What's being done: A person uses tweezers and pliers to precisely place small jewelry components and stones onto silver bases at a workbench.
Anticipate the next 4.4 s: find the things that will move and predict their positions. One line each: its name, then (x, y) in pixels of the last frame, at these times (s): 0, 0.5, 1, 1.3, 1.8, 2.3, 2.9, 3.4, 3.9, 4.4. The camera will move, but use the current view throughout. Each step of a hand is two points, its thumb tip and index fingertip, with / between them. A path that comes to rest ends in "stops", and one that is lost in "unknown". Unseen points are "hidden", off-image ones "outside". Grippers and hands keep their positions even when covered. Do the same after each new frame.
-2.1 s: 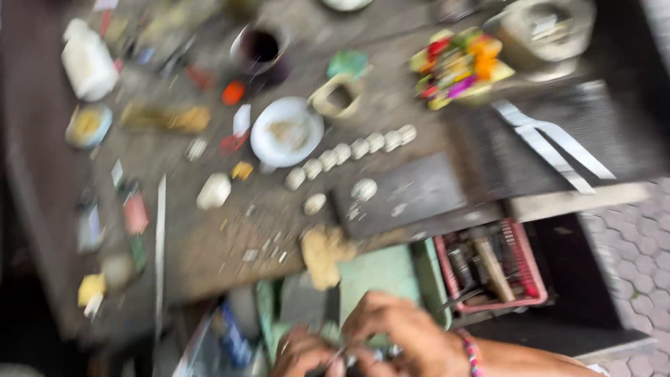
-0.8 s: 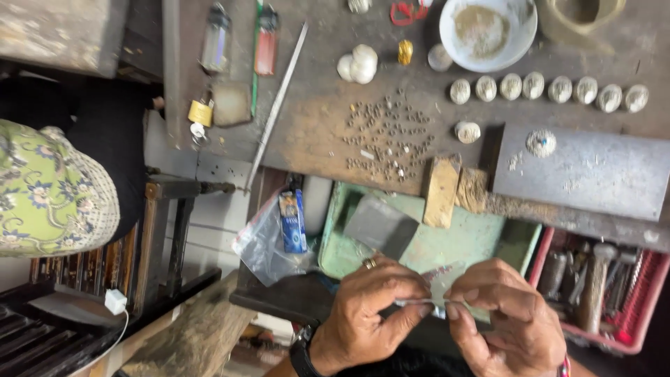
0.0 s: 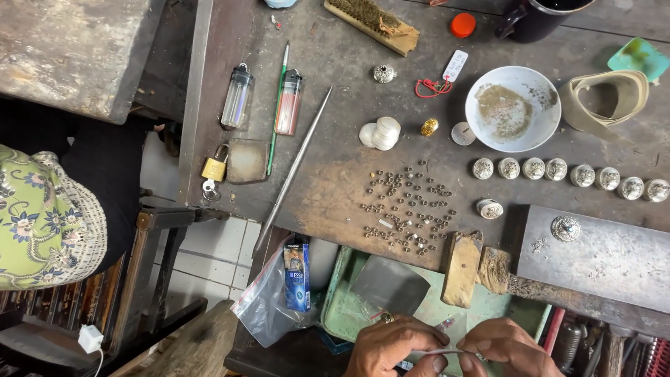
small zip bag of stones: (448, 337) (384, 317) (296, 43) (286, 28) (293, 44) stops
round silver disc: (387, 128) (387, 128) (387, 128) (387, 128) (387, 128) (387, 128) (387, 132) (387, 131) (384, 111) (378, 117)
left hand: (441, 350)/(444, 346) outside/(403, 354) (302, 38)/(289, 39) (287, 21)/(282, 18) (418, 151)/(409, 116) (418, 145)/(413, 119) (407, 136)/(408, 123) (407, 137)/(400, 116) (399, 112)/(404, 113) (391, 129)/(420, 115)
right hand: (464, 351)/(473, 359) (474, 371)/(475, 365) outside outside outside outside outside outside outside outside

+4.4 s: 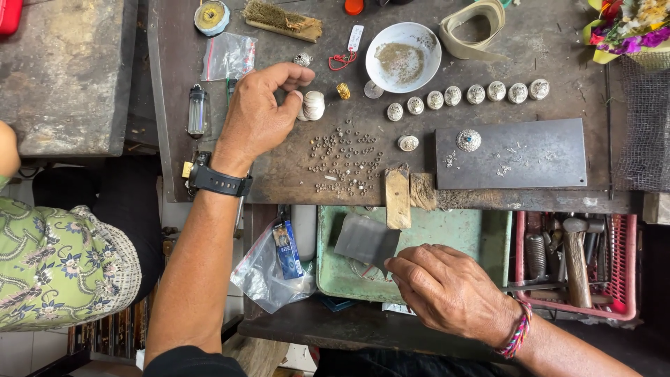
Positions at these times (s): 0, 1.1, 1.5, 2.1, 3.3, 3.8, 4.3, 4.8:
round silver disc: (297, 92) (371, 180) (399, 205) (391, 204) stops
left hand: (293, 93)/(312, 78) (378, 188)/(360, 165) (405, 207)/(400, 192) (381, 220)/(373, 205) (378, 222)/(363, 217) unknown
right hand: (398, 277)/(389, 265) (403, 298)/(399, 283) (419, 295)/(403, 277) (410, 296)/(421, 286) (599, 292)/(607, 273) (559, 287)/(587, 269) (601, 264)/(626, 238) (598, 279)/(619, 239)

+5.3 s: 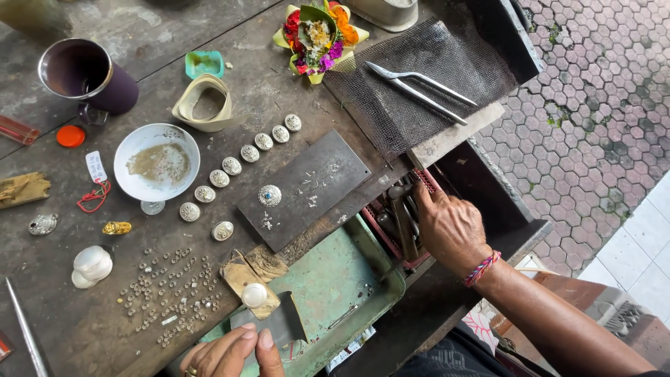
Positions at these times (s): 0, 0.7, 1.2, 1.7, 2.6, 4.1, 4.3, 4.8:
dark metal tweezers: hidden hidden hidden (442, 255) (300, 290) (206, 302) (220, 299) (289, 295)
left hand: (263, 333)/(248, 332) (265, 327)/(248, 329) (262, 334)/(252, 338) outside/(295, 366) outside outside outside (213, 351)/(213, 358)
right hand: (432, 209)/(421, 183) (446, 212)/(422, 171) (429, 189)/(428, 187) (466, 258)/(450, 245) (280, 277)/(277, 265) (204, 308)/(214, 315) (218, 304)/(214, 306) (271, 301)/(269, 293)

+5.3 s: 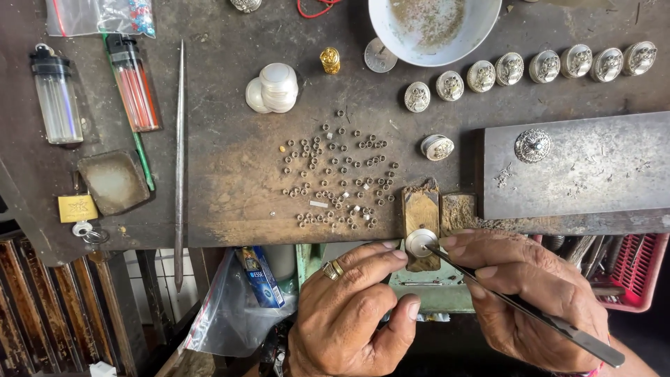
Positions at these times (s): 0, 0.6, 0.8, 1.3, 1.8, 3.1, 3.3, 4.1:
round silver disc: (421, 243) (421, 243) (421, 243) (421, 243) (423, 243) (432, 259) (437, 263) (214, 145)
dark metal tweezers: (523, 304) (543, 307) (537, 309) (563, 299) (527, 295) (535, 217) (626, 268) outside
left hand: (412, 302)/(391, 300) (419, 304)/(396, 303) (421, 304)/(398, 303) (430, 284)/(399, 281) (439, 277)/(409, 272) (460, 307)/(445, 299) (454, 307)/(447, 314) (231, 178)/(206, 158)
right hand: (478, 289)/(478, 278) (491, 289)/(497, 279) (487, 296)/(492, 281) (508, 280)/(516, 274) (482, 283)/(491, 268) (491, 206)/(512, 195) (547, 242)/(572, 233) (572, 356)/(591, 366)

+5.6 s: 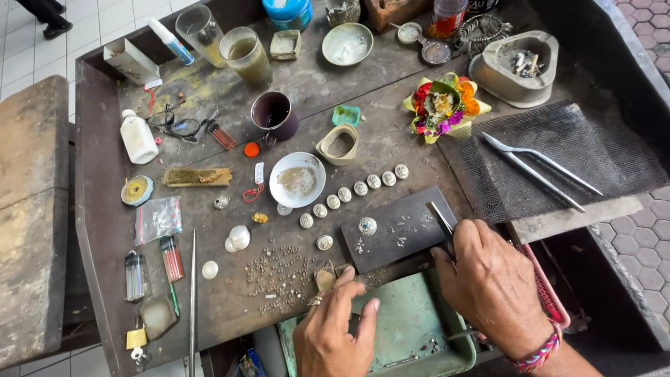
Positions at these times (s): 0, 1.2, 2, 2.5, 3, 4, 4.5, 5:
dark metal tweezers: (444, 222) (468, 211) (487, 200) hidden hidden hidden hidden (385, 376)
rectangular steel block: (400, 228) (407, 211) (407, 207) (384, 224) (384, 224) (384, 224) hidden hidden
left hand: (371, 296)/(361, 290) (396, 293)/(378, 284) (387, 305)/(367, 291) outside outside outside outside outside
right hand: (440, 250)/(462, 253) (458, 226)/(478, 234) (465, 217)/(479, 228) unknown

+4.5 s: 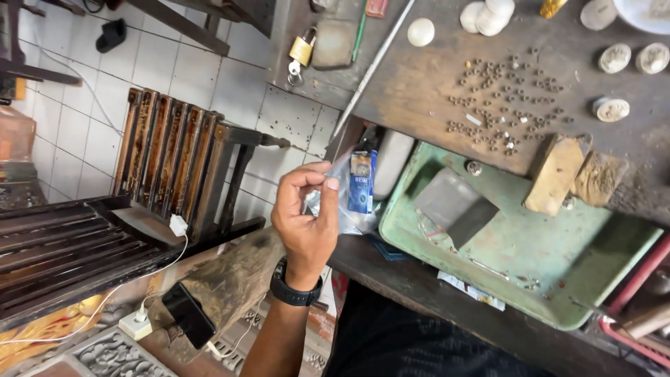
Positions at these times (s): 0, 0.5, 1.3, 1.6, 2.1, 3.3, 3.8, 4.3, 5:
dark metal tweezers: hidden (571, 305) (518, 291) (514, 298) (513, 290) (503, 289) (493, 288) (351, 245) (342, 236)
clear plastic bag with blue cigarette pack: (354, 191) (354, 191) (334, 184) (337, 181) (343, 196) (333, 200) (344, 194) (352, 182) (354, 168)
dark wooden drawer: (482, 319) (482, 319) (483, 318) (480, 315) (476, 314) (468, 314) (464, 312) (433, 319) (446, 320)
left hand: (332, 183)/(323, 178) (354, 225)/(345, 196) (359, 222)/(366, 212) (364, 246)/(373, 205) (350, 174)/(370, 183) (324, 223)/(337, 214) (347, 211)/(356, 213) (349, 194)/(366, 191) (356, 193)/(358, 199)

